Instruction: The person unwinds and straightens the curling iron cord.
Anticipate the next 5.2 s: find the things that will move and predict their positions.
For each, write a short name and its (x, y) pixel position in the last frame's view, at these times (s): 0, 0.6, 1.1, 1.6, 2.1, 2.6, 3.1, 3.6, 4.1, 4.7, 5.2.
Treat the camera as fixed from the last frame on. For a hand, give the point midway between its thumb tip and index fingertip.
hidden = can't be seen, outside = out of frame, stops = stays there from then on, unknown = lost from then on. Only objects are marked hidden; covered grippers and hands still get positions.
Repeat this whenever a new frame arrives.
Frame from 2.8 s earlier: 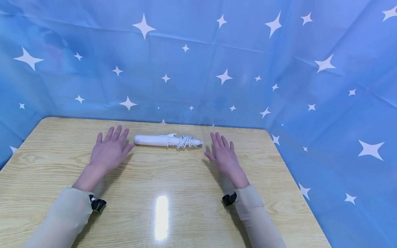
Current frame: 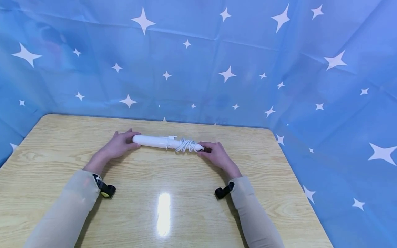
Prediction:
white curling iron: (167, 143) (166, 143) (168, 136) (169, 129) (169, 128) (169, 129) (168, 130) (169, 129) (168, 132) (161, 125) (157, 124)
white power cord: (187, 145) (188, 145) (193, 140) (196, 132) (197, 131) (195, 131) (193, 133) (195, 131) (195, 136) (191, 127) (191, 123)
left hand: (145, 139) (144, 141) (141, 131) (142, 123) (143, 123) (144, 124) (143, 124) (143, 125) (143, 127) (135, 124) (130, 123)
right hand: (202, 149) (204, 149) (212, 146) (219, 138) (219, 136) (216, 136) (215, 137) (218, 131) (218, 130) (220, 141) (222, 146)

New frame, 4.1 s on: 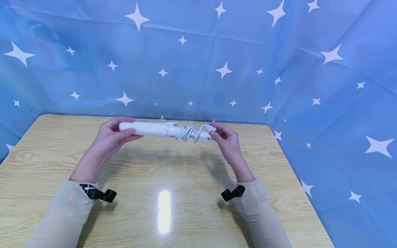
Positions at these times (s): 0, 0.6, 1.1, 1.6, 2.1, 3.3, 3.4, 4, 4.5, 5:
white curling iron: (165, 130) (158, 123) (154, 122) (156, 124) (156, 126) (146, 121) (145, 121) (146, 121) (145, 121) (148, 124)
white power cord: (192, 134) (188, 125) (188, 121) (192, 124) (191, 127) (200, 122) (201, 123) (204, 126) (206, 129) (198, 133)
left hand: (139, 125) (132, 122) (127, 121) (128, 122) (128, 123) (116, 121) (115, 121) (115, 122) (115, 122) (118, 124)
right hand: (216, 127) (217, 138) (220, 143) (217, 142) (212, 128) (231, 138) (234, 135) (231, 146) (225, 143) (206, 138)

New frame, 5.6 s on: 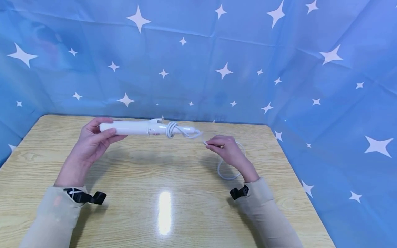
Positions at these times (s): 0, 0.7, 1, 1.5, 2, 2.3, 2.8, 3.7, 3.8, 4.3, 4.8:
white curling iron: (149, 128) (147, 130) (147, 129) (148, 132) (149, 134) (150, 135) (149, 133) (139, 124) (138, 127) stops
white power cord: (202, 141) (216, 133) (217, 133) (209, 136) (199, 139) (198, 139) (204, 138) (209, 146) (212, 145) (212, 144) (206, 142)
right hand: (211, 146) (236, 136) (232, 141) (218, 134) (199, 139) (201, 140) (209, 140) (215, 149) (219, 148) (220, 149) (213, 149)

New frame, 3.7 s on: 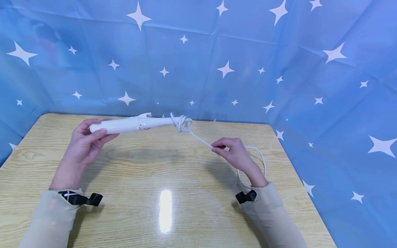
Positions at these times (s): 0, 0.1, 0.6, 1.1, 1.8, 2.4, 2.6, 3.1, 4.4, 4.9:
white curling iron: (140, 123) (138, 126) (137, 126) (138, 128) (140, 133) (136, 133) (134, 133) (124, 132) (126, 134) (107, 129)
white power cord: (210, 145) (213, 145) (213, 144) (207, 142) (200, 149) (198, 150) (201, 150) (212, 144) (202, 148) (209, 148)
left hand: (108, 126) (107, 127) (106, 127) (106, 129) (109, 132) (103, 132) (101, 132) (90, 133) (93, 133) (72, 133)
right hand: (216, 148) (220, 148) (221, 148) (214, 149) (203, 137) (200, 146) (204, 145) (219, 141) (191, 146) (209, 142)

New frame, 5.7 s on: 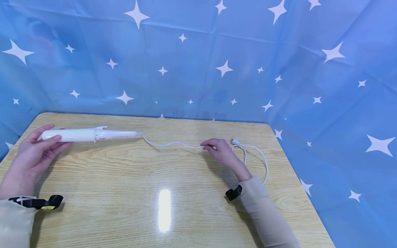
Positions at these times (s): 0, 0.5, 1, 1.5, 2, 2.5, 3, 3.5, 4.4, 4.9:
white curling iron: (94, 135) (87, 135) (88, 133) (89, 130) (89, 130) (89, 130) (89, 131) (86, 132) (79, 133) (79, 133)
white power cord: (203, 147) (201, 148) (201, 147) (206, 138) stops
left hand: (61, 131) (56, 129) (53, 127) (50, 127) (55, 127) (86, 128) (98, 132) (95, 133) (88, 134) (90, 132)
right hand: (207, 146) (203, 148) (199, 149) (215, 142) (244, 142) (262, 146) (266, 148) (270, 147) (282, 146) (274, 140)

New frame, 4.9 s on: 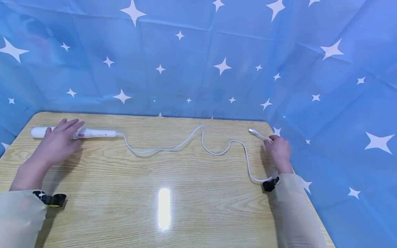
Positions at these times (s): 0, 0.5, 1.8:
left hand: (87, 131) (133, 139) (139, 164)
right hand: (273, 138) (229, 141) (232, 148)

